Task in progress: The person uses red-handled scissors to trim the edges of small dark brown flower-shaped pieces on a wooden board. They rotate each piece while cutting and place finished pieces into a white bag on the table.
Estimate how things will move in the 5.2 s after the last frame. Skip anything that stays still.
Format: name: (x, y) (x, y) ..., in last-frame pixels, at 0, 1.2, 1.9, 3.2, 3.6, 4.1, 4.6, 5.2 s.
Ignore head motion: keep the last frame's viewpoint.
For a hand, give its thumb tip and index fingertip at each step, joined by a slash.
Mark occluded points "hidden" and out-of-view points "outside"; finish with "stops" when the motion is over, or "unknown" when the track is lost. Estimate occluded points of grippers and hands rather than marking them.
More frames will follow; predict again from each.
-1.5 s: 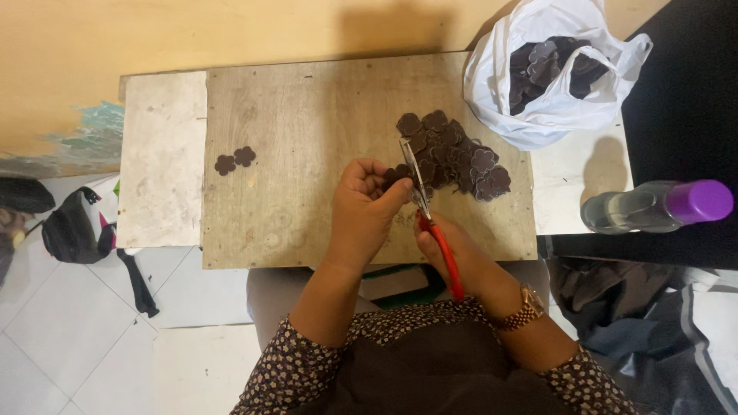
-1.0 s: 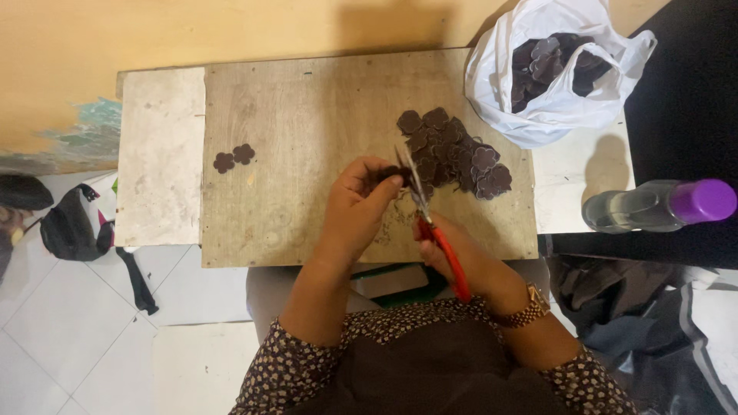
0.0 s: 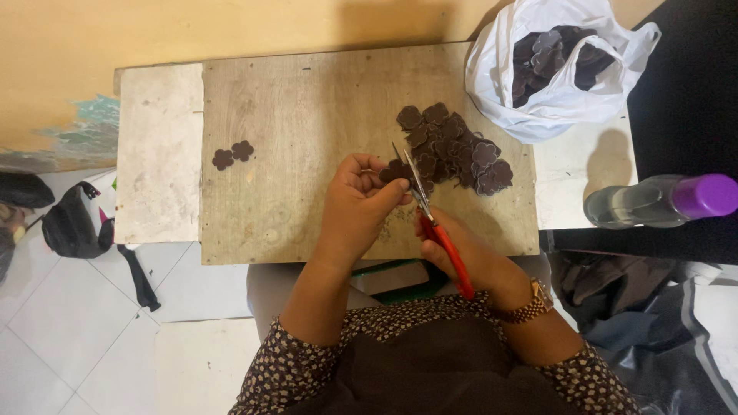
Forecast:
red-handled scissors: (430, 218) (429, 211) (496, 186) (512, 189) (514, 186) (497, 103) (538, 133) (532, 142)
dark brown flower-shaped piece: (397, 173) (389, 166) (233, 162) (246, 152) stops
dark brown flower-shaped piece: hidden hidden hidden hidden (437, 128) (418, 140) (443, 159) (431, 159)
left hand: (401, 181)/(386, 167) (393, 172)/(385, 162) (254, 152)/(241, 150) (487, 159)/(482, 138) (441, 131)/(441, 124) (400, 147)/(405, 128) (428, 170)/(429, 169) (414, 164)/(407, 158)
right hand: (423, 247)/(417, 232) (433, 245)/(424, 238) (487, 185)/(474, 201) (498, 182)/(485, 197) (489, 181)/(480, 198) (442, 139)/(462, 136) (471, 157)/(486, 165) (469, 166)/(484, 166)

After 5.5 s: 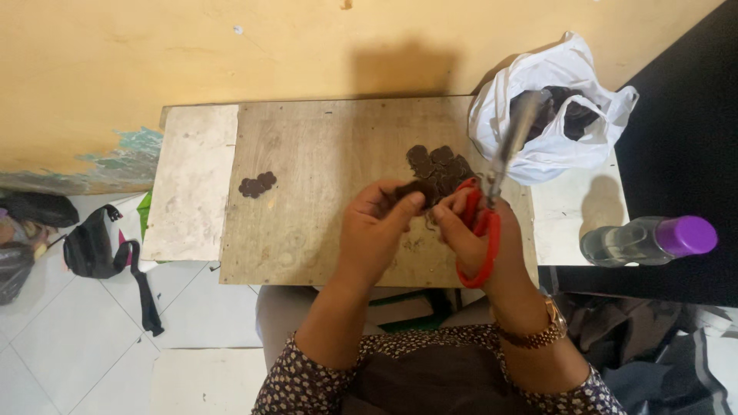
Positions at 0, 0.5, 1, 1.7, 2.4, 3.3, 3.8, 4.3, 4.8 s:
red-handled scissors: (490, 196) (429, 228) (433, 229) (432, 228) (431, 230) (423, 234) stops
dark brown flower-shaped piece: (416, 193) (397, 181) (406, 185) (403, 183) (398, 184) (392, 190) (396, 196) stops
left hand: (416, 198)/(417, 187) (399, 185)/(394, 176) (409, 191)/(402, 178) (408, 188)/(401, 177) (400, 190)/(384, 168) (391, 196)/(363, 161) (396, 202)/(371, 164) (394, 200)/(369, 167) (398, 202)/(377, 171)
right hand: (438, 214)/(454, 213) (408, 262)/(409, 247) (418, 253)/(414, 246) (425, 245)/(417, 250) (425, 252)/(425, 254) (419, 258)/(424, 260) (422, 268)/(425, 259) (420, 265)/(426, 263) (419, 265)/(420, 256)

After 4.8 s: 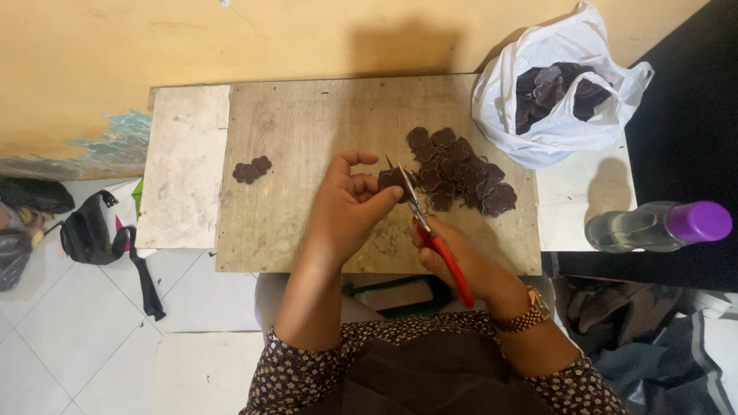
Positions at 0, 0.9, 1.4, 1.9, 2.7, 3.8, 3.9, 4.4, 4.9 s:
red-handled scissors: (423, 226) (423, 229) (431, 229) (426, 236) (433, 235) (436, 236) (435, 236) (429, 238) (427, 239)
dark brown flower-shaped piece: (394, 183) (396, 191) (401, 192) (396, 201) (404, 201) (407, 200) (403, 200) (399, 203) (395, 203)
left hand: (396, 191)/(374, 159) (396, 192)/(386, 172) (405, 193)/(405, 188) (398, 205)/(395, 200) (406, 205)/(407, 200) (407, 207)/(406, 191) (405, 207)/(399, 187) (401, 211)/(387, 184) (397, 210)/(381, 184)
right hand: (417, 256)/(418, 247) (419, 262)/(420, 252) (431, 267)/(425, 255) (425, 275)/(428, 261) (437, 273)/(423, 258) (438, 280)/(420, 249) (434, 280)/(425, 253) (431, 282)/(424, 264) (428, 282)/(423, 264)

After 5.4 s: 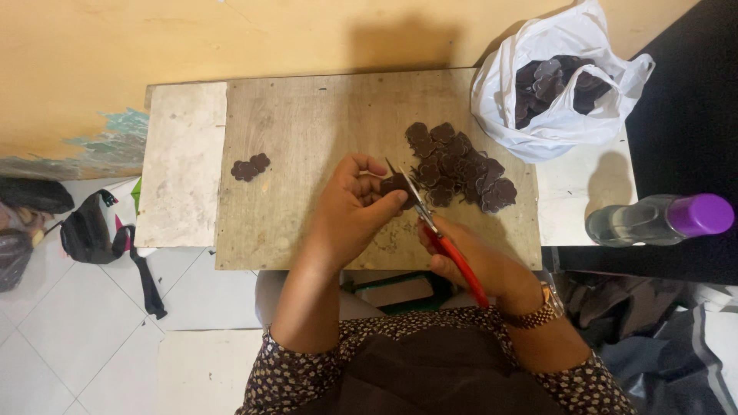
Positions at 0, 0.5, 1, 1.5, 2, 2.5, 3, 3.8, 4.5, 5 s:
red-handled scissors: (429, 225) (440, 225) (439, 223) (438, 226) (436, 226) (442, 224) (445, 216) (456, 231) (445, 224) (439, 217)
dark brown flower-shaped piece: (397, 190) (411, 195) (417, 199) (416, 205) (413, 205) (426, 193) (425, 185) (435, 204) (426, 197) (418, 193)
left hand: (400, 194)/(385, 173) (413, 197)/(413, 191) (417, 198)/(414, 188) (417, 200)/(414, 191) (410, 198)/(408, 194) (421, 191)/(417, 184) (422, 183)/(421, 177) (433, 204)/(429, 197) (422, 194)/(420, 187) (417, 188)/(414, 182)
right hand: (430, 265)/(426, 248) (449, 266)/(423, 239) (441, 264)/(421, 234) (441, 267)/(420, 239) (442, 266)/(429, 253) (439, 256)/(424, 242) (440, 246)/(425, 233) (464, 272)/(428, 244) (441, 255)/(431, 244) (437, 240)/(435, 248)

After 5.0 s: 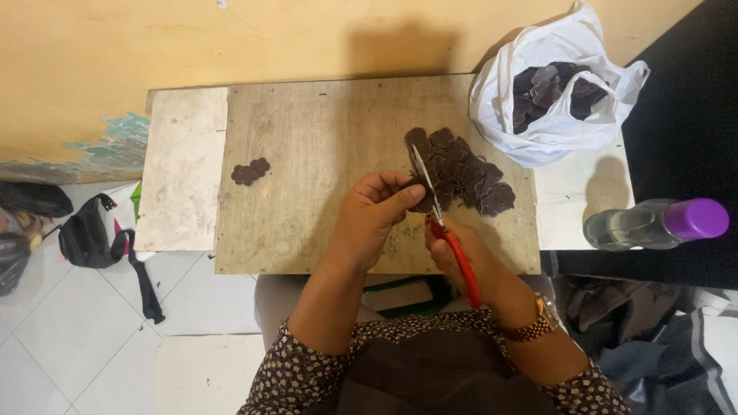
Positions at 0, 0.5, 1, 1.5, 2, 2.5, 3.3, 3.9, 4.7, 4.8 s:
red-handled scissors: (438, 220) (444, 222) (441, 230) (438, 230) stops
dark brown flower-shaped piece: (417, 196) (402, 187) (402, 190) (402, 180) (406, 189) (404, 181) (410, 186) stops
left hand: (416, 191)/(413, 185) (412, 192)/(413, 184) (407, 193)/(410, 183) (395, 189)/(392, 179) (397, 194)/(392, 164) (399, 189)/(389, 184) (403, 195)/(382, 181) stops
right hand: (436, 243)/(434, 251) (433, 246)/(428, 244) (438, 252)/(420, 247) (436, 260)/(427, 252) (433, 261)/(422, 252) (430, 264)/(421, 255) (433, 260)/(425, 258) (433, 255)/(428, 257) (436, 261)/(432, 262) (437, 260)/(432, 262)

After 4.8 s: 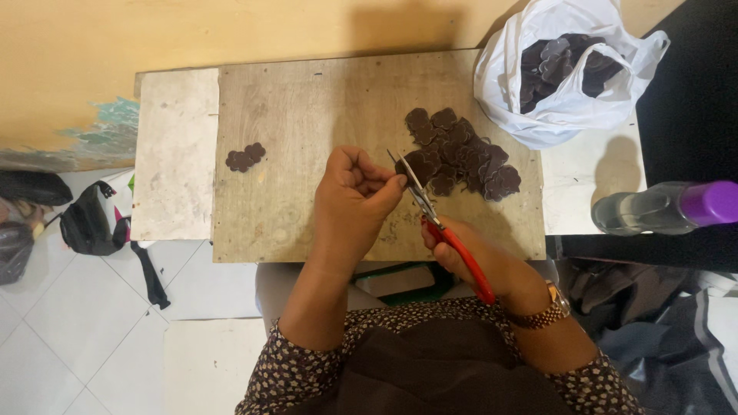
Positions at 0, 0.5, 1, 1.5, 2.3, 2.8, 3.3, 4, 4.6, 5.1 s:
red-handled scissors: (432, 219) (432, 218) (434, 213) (433, 211) (493, 155) (490, 159) (501, 157) (489, 166) (501, 173) (500, 184)
dark brown flower-shaped piece: (411, 169) (411, 170) (413, 166) (413, 165) (414, 163) (408, 175) (422, 183) (425, 205) (417, 193) (421, 198)
left hand: (400, 177)/(376, 169) (401, 176)/(375, 170) (405, 174)/(378, 167) (403, 173)/(377, 165) (409, 177)/(402, 173) (413, 177)/(418, 169) (423, 183)/(431, 179) (422, 202)/(436, 201) (418, 191)/(425, 187) (423, 199)/(430, 196)
right hand: (437, 251)/(433, 251) (435, 248)/(436, 254) (434, 248)/(430, 243) (433, 249)/(424, 237) (435, 172)/(455, 169) (432, 183)/(453, 175) (450, 188)/(464, 176) (449, 213)/(462, 196) (441, 210)/(465, 199) (444, 214)/(462, 205)

